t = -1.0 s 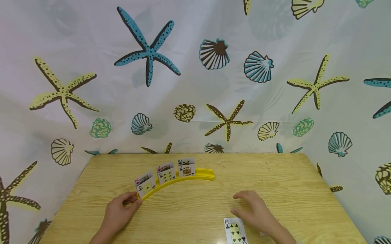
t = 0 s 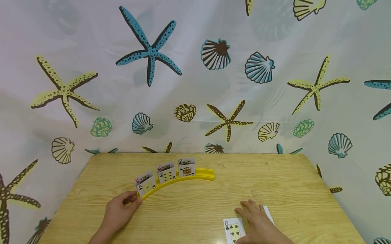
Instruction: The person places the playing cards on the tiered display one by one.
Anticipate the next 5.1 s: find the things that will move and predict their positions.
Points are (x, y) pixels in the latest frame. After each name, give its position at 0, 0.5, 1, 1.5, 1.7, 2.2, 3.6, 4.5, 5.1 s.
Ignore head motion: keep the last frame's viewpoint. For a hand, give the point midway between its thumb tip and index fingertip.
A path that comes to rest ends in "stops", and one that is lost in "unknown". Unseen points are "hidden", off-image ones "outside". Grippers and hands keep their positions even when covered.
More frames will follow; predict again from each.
six of clubs playing card: (235, 232) (234, 228) (234, 227) (233, 226) (233, 226) (234, 226) (229, 198) (221, 179) (216, 170)
right hand: (221, 214) (221, 214) (221, 215) (222, 215) (222, 215) (222, 214) (219, 185) (213, 169) (209, 162)

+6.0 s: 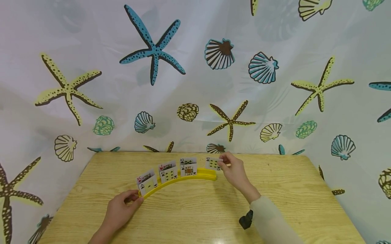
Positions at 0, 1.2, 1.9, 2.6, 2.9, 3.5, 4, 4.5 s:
right hand: (206, 157) (202, 158) (201, 159) (210, 161) (222, 167) (239, 183) (244, 197) (247, 204)

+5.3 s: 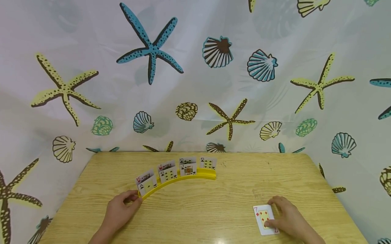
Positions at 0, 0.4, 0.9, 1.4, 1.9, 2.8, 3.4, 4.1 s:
seven of diamonds playing card: (265, 220) (265, 218) (259, 210) (246, 198) (237, 190) (217, 175) (208, 171) (207, 171)
right hand: (248, 205) (248, 202) (246, 192) (237, 184) (228, 179) (210, 168) (203, 165) (201, 166)

